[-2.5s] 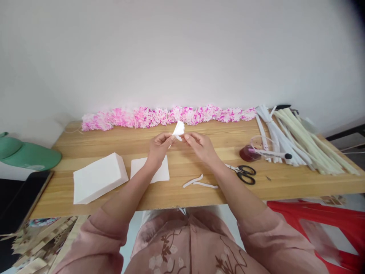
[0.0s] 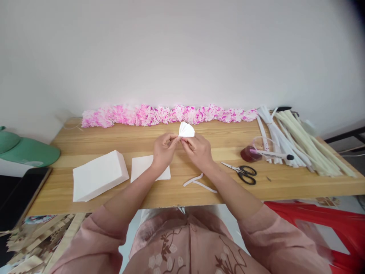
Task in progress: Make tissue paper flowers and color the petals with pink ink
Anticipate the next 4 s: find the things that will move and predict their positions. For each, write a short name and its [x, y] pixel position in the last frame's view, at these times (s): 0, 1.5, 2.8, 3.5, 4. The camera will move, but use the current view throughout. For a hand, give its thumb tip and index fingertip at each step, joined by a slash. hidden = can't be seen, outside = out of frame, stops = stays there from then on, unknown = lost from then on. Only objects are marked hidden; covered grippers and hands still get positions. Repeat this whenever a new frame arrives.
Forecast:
white pleated tissue paper flower: [186, 131] [181, 142] [176, 144] [172, 138] [185, 135]
left hand: [180, 138]/[181, 139] [189, 156]/[190, 137] [186, 146]/[184, 144] [174, 132]/[182, 133] [185, 146]/[184, 135]
right hand: [183, 140]/[181, 141] [183, 144]/[182, 149] [178, 149]/[183, 154] [180, 144]/[178, 146] [186, 139]/[183, 140]

